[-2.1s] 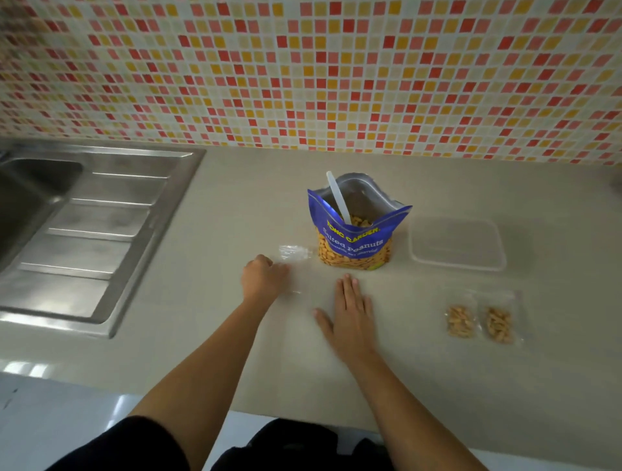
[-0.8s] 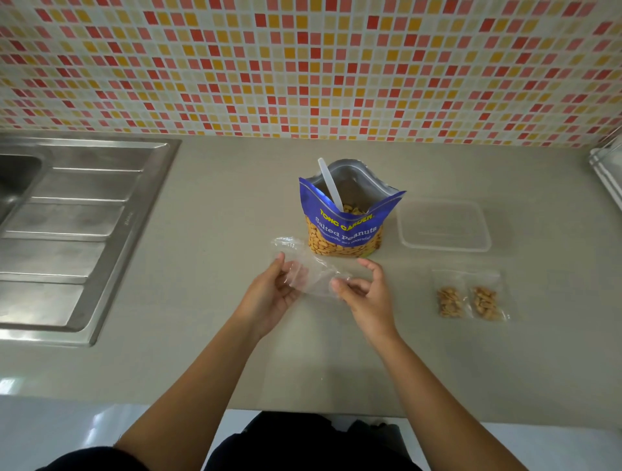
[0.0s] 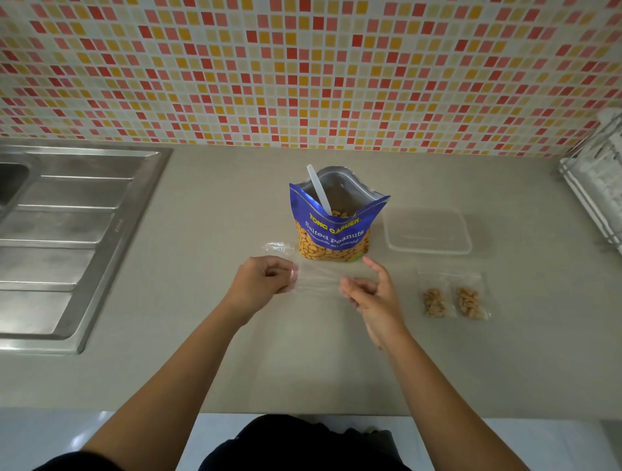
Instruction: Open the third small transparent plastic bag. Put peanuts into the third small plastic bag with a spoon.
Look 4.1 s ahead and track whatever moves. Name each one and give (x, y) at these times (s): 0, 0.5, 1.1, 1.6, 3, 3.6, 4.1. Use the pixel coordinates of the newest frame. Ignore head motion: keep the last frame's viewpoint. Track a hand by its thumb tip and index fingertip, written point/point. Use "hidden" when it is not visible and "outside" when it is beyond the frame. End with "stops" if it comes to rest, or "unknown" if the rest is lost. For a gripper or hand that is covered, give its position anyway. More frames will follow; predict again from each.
small clear zip bag: (320, 280) (356, 223) (380, 190) (389, 184) (406, 172) (414, 177) (405, 182)
white plastic spoon: (319, 189) (319, 189) (319, 189) (319, 189) (335, 202) (334, 190) (317, 187)
left hand: (289, 275)/(296, 270) (314, 215)/(326, 209) (356, 176)/(364, 174) (362, 167)/(367, 169) (330, 172)/(322, 183) (320, 156)/(320, 170) (285, 157)/(290, 172)
right hand: (341, 282)/(361, 257) (414, 218)/(421, 199) (349, 212)/(369, 140) (367, 198)/(375, 156) (388, 177)/(406, 140) (394, 180)/(417, 142) (385, 188)/(406, 151)

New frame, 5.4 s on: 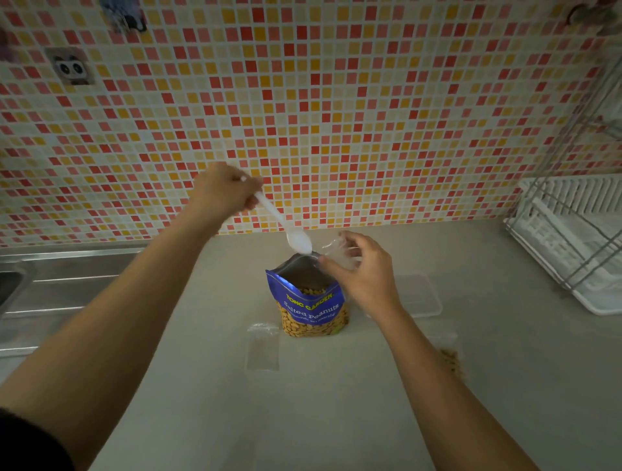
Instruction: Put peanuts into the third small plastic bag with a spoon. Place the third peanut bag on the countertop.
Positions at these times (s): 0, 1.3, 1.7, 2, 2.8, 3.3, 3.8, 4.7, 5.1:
small clear zip bag: (339, 254) (366, 265) (351, 269) (337, 270) (334, 259) (360, 262) (382, 265) (389, 362) (399, 362)
white plastic spoon: (277, 215) (297, 268) (281, 265) (276, 238) (289, 192) (282, 236) (277, 270) stops
left hand: (262, 173)/(261, 187) (270, 244)/(270, 257) (249, 246)/(253, 255) (245, 221)/(247, 226) (280, 148)/(280, 157) (298, 251)/(290, 238) (378, 290)/(370, 278) (382, 364)/(377, 372) (292, 366)/(291, 374)
right hand: (318, 256)/(338, 230) (347, 259)/(366, 233) (330, 274)/(346, 245) (318, 275)/(335, 244) (315, 260)/(332, 234) (353, 245)/(368, 237) (387, 246)/(396, 244) (401, 335)/(404, 334) (344, 354)/(347, 352)

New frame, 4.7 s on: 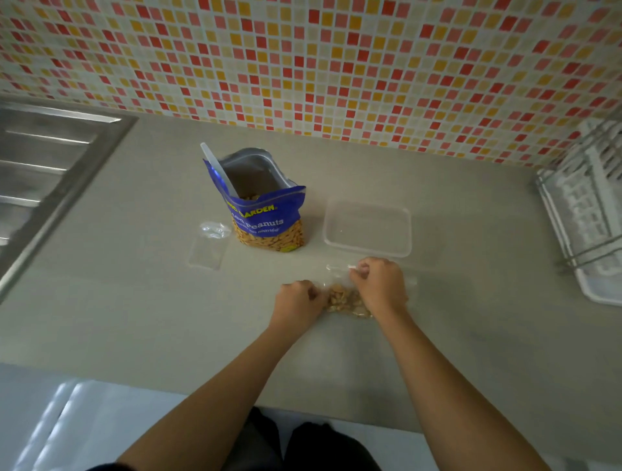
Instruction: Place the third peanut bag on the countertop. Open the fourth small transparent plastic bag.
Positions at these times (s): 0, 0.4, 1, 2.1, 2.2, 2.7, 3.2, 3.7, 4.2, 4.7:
small clear zip bag: (209, 245) (209, 245) (209, 241) (222, 261) (226, 260) (252, 270) (246, 268) (250, 268) (253, 268) (251, 261)
left hand: (321, 290)/(316, 295) (228, 269)/(227, 277) (201, 248)/(194, 247) (222, 267)/(210, 270) (216, 257)/(213, 261) (220, 259)/(230, 254) (213, 263)/(223, 257) (221, 257)/(225, 248) (226, 260)/(232, 261) (219, 254)/(224, 252)
right hand: (354, 268)/(359, 267) (282, 270)/(289, 270) (229, 289)/(256, 268) (239, 266)/(265, 260) (243, 270)/(273, 257) (259, 278)/(293, 247) (254, 277)/(286, 248) (263, 276)/(290, 250) (269, 269)/(289, 247) (268, 264)/(277, 234)

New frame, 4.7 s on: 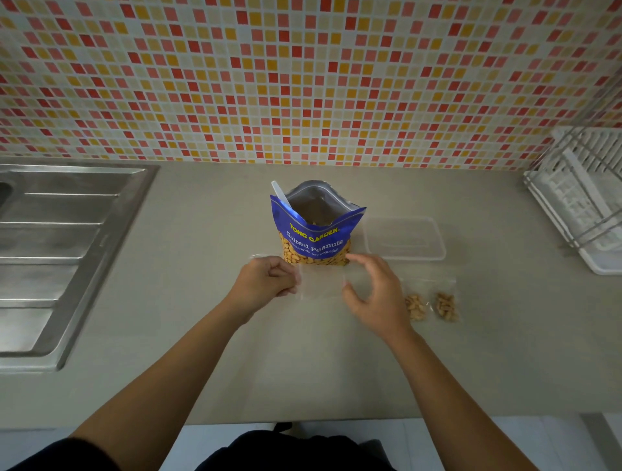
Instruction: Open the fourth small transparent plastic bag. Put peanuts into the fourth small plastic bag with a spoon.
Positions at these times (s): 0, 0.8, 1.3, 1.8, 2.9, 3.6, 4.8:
small clear zip bag: (321, 282) (326, 276) (353, 252) (353, 222) (367, 212) (360, 211) (346, 196)
white plastic spoon: (282, 197) (282, 197) (289, 201) (307, 213) (297, 195) (281, 194) (331, 128)
left hand: (291, 280)/(296, 277) (307, 268)/(305, 267) (292, 182)/(287, 180) (312, 184)/(303, 189) (263, 165)/(270, 176) (246, 165)/(256, 176) (337, 64)/(325, 91)
right hand: (344, 281)/(347, 253) (303, 293)/(315, 262) (323, 261)/(347, 232) (332, 231)/(347, 208) (342, 222)/(362, 197) (333, 217)/(358, 189) (321, 193)/(346, 175)

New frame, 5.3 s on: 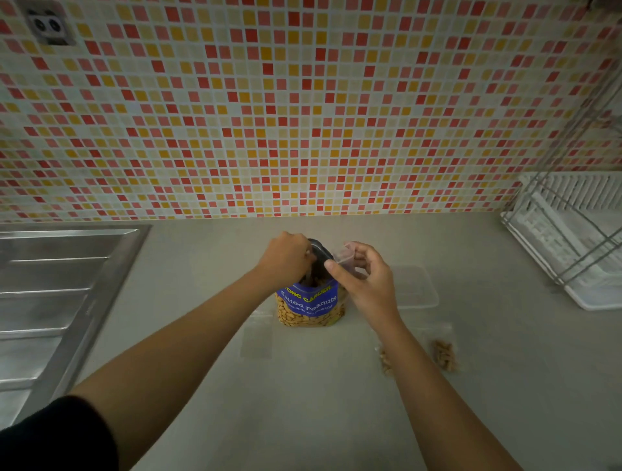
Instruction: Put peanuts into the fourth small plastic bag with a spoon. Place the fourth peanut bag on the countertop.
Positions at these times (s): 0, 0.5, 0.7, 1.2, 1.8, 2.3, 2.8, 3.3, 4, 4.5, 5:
small clear zip bag: (345, 263) (345, 261) (348, 263) (353, 259) (337, 262) (329, 257) (330, 257) (353, 263) (373, 261) (362, 299) (367, 343)
white plastic spoon: (315, 232) (312, 255) (311, 262) (297, 253) (270, 235) (286, 213) (304, 202) (290, 260) (281, 258) stops
left hand: (311, 247)/(301, 253) (308, 251)/(299, 261) (300, 240)/(302, 254) (272, 226)/(278, 238) (239, 210)/(245, 217) (266, 176)/(272, 188) (295, 161)/(298, 173) (294, 240)/(291, 243) (364, 289)/(357, 275) (359, 305)/(362, 309) (359, 354)/(360, 353)
right hand: (326, 262)/(343, 245) (328, 262)/(343, 245) (333, 265)/(345, 249) (337, 259)/(350, 245) (313, 269)/(335, 242) (303, 258)/(328, 234) (305, 253)/(330, 231) (332, 248)/(357, 236) (365, 240)/(378, 238) (370, 276)/(366, 278) (368, 322)/(372, 325)

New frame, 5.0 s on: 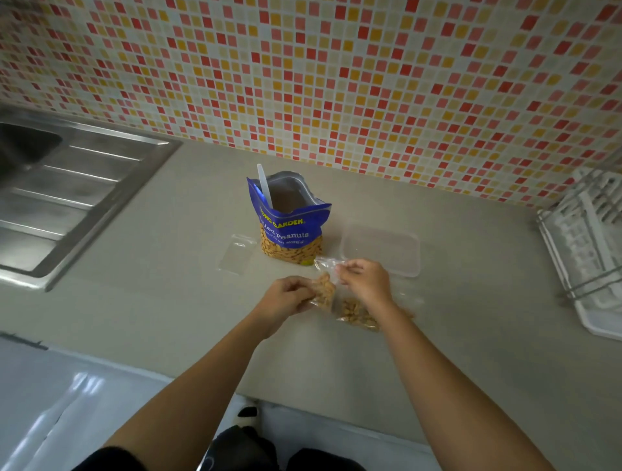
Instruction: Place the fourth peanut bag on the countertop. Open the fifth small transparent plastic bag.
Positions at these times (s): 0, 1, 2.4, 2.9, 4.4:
small clear zip bag: (326, 285) (324, 298) stops
small clear zip bag: (237, 254) (237, 254) (254, 268) (265, 272) (257, 267)
left hand: (314, 292)/(315, 291) (223, 264)/(218, 260) (242, 252)/(248, 257) (246, 265)/(256, 263) (239, 259)/(241, 260)
right hand: (334, 268)/(338, 272) (252, 297)/(270, 283) (261, 277)/(275, 265) (268, 282)/(284, 259) (240, 285)/(264, 246)

